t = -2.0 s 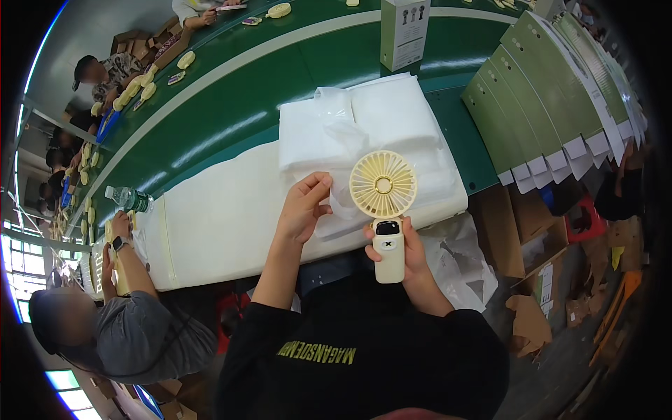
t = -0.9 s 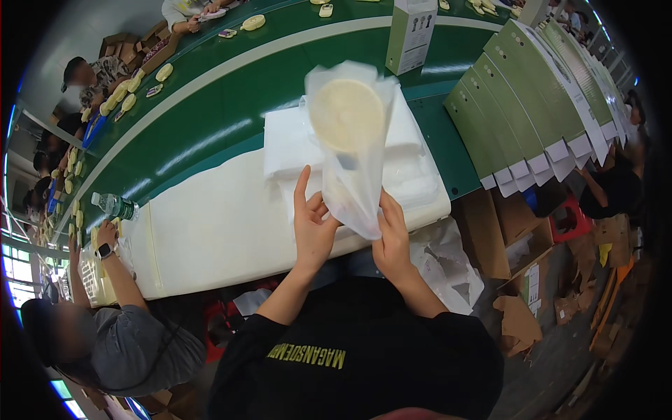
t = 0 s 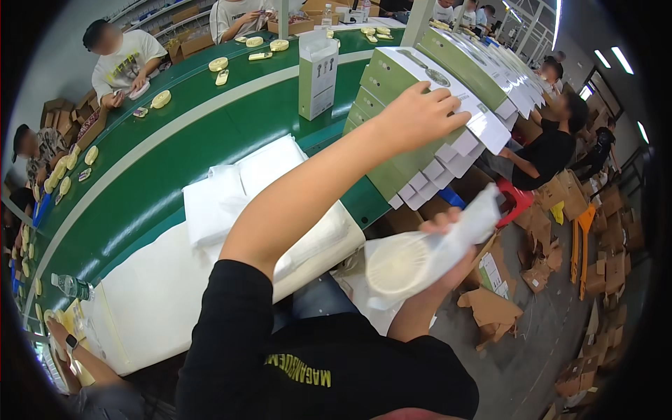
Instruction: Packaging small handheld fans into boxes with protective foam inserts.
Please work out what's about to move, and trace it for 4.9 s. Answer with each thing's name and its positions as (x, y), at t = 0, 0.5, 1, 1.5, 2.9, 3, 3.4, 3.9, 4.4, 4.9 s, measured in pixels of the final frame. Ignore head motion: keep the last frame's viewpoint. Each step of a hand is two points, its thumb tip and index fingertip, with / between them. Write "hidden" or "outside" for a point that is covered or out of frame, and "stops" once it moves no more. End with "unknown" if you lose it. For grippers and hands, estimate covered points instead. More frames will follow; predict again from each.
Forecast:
cream handheld fan: (430, 252) (399, 105) hidden hidden hidden hidden hidden hidden hidden hidden
cream handheld fan: hidden hidden hidden hidden hidden hidden (134, 263) (223, 249) (330, 252) (323, 263)
translucent white protective sleeve: (433, 252) (391, 106) (239, 77) hidden hidden hidden hidden hidden hidden hidden
green and white fan box: (430, 92) (328, 94) (253, 101) (261, 94) stops
left hand: (432, 127)/(469, 109) (287, 148)/(296, 100) (237, 113)/(222, 94) (248, 116)/(230, 96) (214, 237)/(212, 237) (213, 239)/(209, 239) (151, 269)/(135, 266) (214, 275)/(224, 269) (273, 260)/(265, 255) (270, 248)/(267, 249)
right hand: (469, 247)/(463, 212) (410, 128)/(452, 93) (332, 162)/(343, 128) (344, 194)/(344, 183) (351, 178)/(345, 175) (350, 178)/(344, 175) (348, 183)/(342, 178) (266, 266)/(262, 240) (348, 246)/(317, 255) (347, 258)/(311, 263)

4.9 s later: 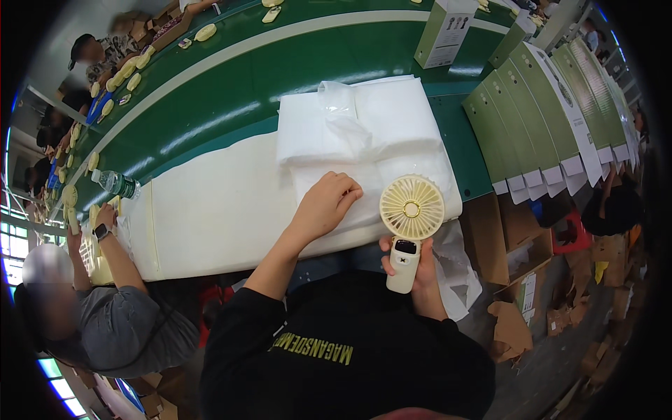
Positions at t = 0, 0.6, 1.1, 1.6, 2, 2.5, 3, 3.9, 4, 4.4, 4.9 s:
cream handheld fan: (407, 231) (413, 178) (457, 215) (476, 256) (587, 198) hidden hidden hidden hidden hidden hidden
cream handheld fan: hidden hidden hidden hidden hidden hidden hidden (204, 190) (204, 185) (409, 178) (366, 222)
translucent white protective sleeve: (352, 205) (395, 157) (454, 218) (478, 254) (593, 207) (387, 16) hidden hidden hidden hidden hidden
green and white fan box: (556, 110) (556, 110) (556, 110) (560, 114) (540, 98) (383, 35) (384, 29) (472, 26) stops
left hand: (357, 194)/(354, 195) (383, 223)/(395, 215) (408, 246)/(414, 223) (538, 131)/(573, 123) (505, 110)/(534, 84) (365, 42)/(352, 15) (370, 39)/(351, 18) (196, 217)/(174, 204) (202, 213)/(183, 201) (356, 223)/(355, 218) (347, 193)/(349, 197)
right hand: (434, 235)/(395, 225) (400, 199)/(418, 168) (447, 238)/(473, 250) (489, 264)/(520, 233) (625, 243)/(627, 221) (432, 155)/(447, 129) (429, 162)/(440, 145) (435, 158)/(443, 145) (437, 156)/(446, 143) (407, 196)/(413, 162) (387, 237)/(358, 213)

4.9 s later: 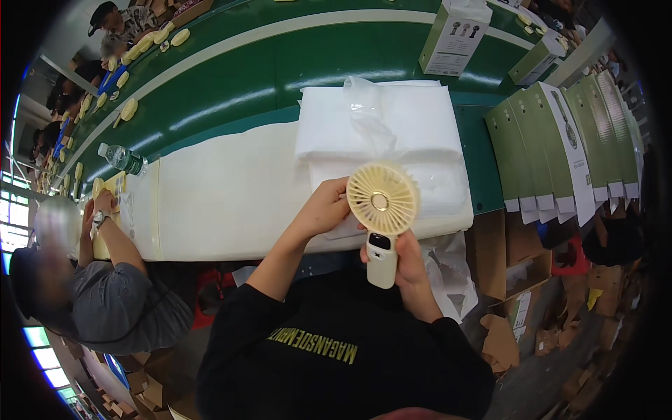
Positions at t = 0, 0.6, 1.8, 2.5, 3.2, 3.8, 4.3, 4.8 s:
cream handheld fan: (382, 223) (414, 174) (560, 261) hidden hidden hidden hidden hidden
translucent white protective sleeve: (344, 220) (398, 144) (559, 267) outside hidden hidden hidden hidden
green and white fan box: (562, 147) (562, 147) (568, 135) (378, 25) (331, 28) stops
left hand: (364, 191)/(366, 195) (394, 231)/(388, 202) (524, 145)/(569, 137) (354, 30)/(342, 12) (284, 120)/(291, 116) (293, 146)/(287, 152) (303, 165)/(287, 165) (307, 175)/(287, 166)
right hand: (403, 239)/(374, 212) (404, 194)/(424, 158) (601, 289)/(608, 248) (438, 173)/(455, 155) (438, 175)/(452, 159) (444, 176)/(455, 164) stops

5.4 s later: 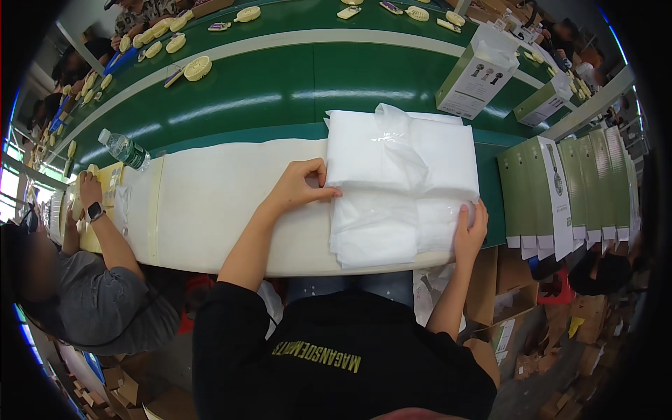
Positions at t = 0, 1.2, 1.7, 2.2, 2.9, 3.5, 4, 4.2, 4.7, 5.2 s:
cream handheld fan: hidden hidden (185, 194) (254, 171) (453, 235) (415, 267) (403, 230) (418, 230) (469, 188) (541, 279)
translucent white protective sleeve: hidden hidden hidden hidden hidden (369, 250) (366, 244) (396, 227) (467, 191) (530, 277)
left hand: (339, 196)/(316, 185) (325, 209)/(299, 197) (333, 207)/(304, 197) (294, 162)/(276, 160) (387, 257)/(381, 230) (386, 232)/(386, 233) (388, 203)/(393, 201) (394, 195)/(395, 195) (428, 234)/(431, 204) (503, 287)/(515, 276)
right hand: (464, 208)/(472, 201) (464, 208)/(472, 202) (465, 209)/(472, 202) (465, 209)/(472, 202) (444, 252)/(466, 218) (431, 289)/(403, 253) (401, 258)/(404, 215) (417, 250)/(437, 215) (435, 250)/(456, 229) (529, 262)/(534, 264)

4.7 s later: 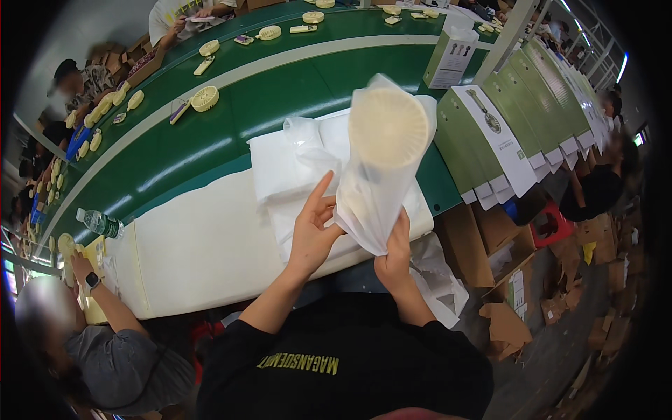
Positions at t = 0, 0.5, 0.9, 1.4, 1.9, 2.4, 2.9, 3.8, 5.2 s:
cream handheld fan: (378, 163) (503, 223) (515, 211) (406, 44) hidden hidden hidden hidden hidden
cream handheld fan: hidden hidden hidden hidden hidden hidden hidden (167, 221) (350, 247)
translucent white protective sleeve: (380, 166) (498, 224) (498, 212) (396, 44) hidden hidden hidden hidden hidden
green and white fan box: (488, 136) (488, 136) (445, 134) (387, 59) (351, 54) stops
left hand: (352, 220)/(348, 192) (456, 246)/(467, 230) (442, 147)/(464, 127) (380, 73)/(359, 44) (319, 81)/(294, 56) (258, 187)/(247, 170) (265, 194)/(265, 184) (221, 221)/(218, 213) (337, 217)/(336, 221)
right hand: (371, 232)/(381, 205) (491, 210)/(500, 209) (502, 191)/(528, 173) (437, 138)/(455, 107) (405, 180)/(411, 164) (408, 182)/(413, 167) (410, 180)/(414, 167) (407, 179)/(410, 168) (385, 252)/(355, 234)

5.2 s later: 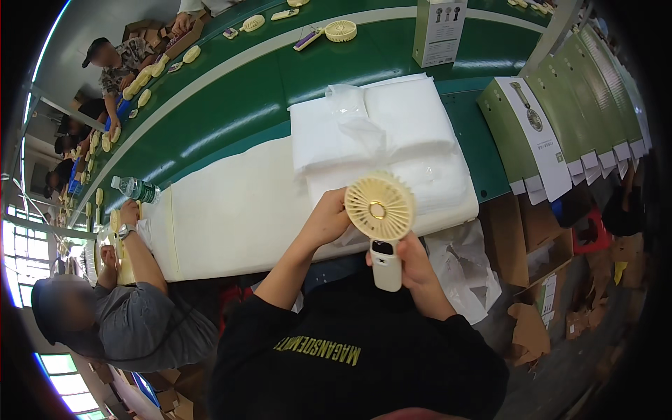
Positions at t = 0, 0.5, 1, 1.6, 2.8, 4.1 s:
cream handheld fan: (381, 229) (403, 180) (461, 215) (535, 223) (402, 25) hidden
translucent white protective sleeve: (344, 229) (382, 159) (458, 217) (529, 221) (393, 13) hidden
green and white fan box: (525, 134) (525, 134) (525, 134) (525, 134) (378, 63) (379, 41)
left hand: (364, 199)/(363, 202) (400, 235)/(399, 221) (420, 260)/(431, 237) (461, 239)/(471, 228) (375, 82)/(344, 29) (237, 169)/(249, 179)
right hand: (406, 246)/(380, 220) (403, 202)/(414, 168) (453, 240)/(475, 228) (548, 200)/(553, 195) (426, 64)/(421, 6) (446, 139)/(439, 138)

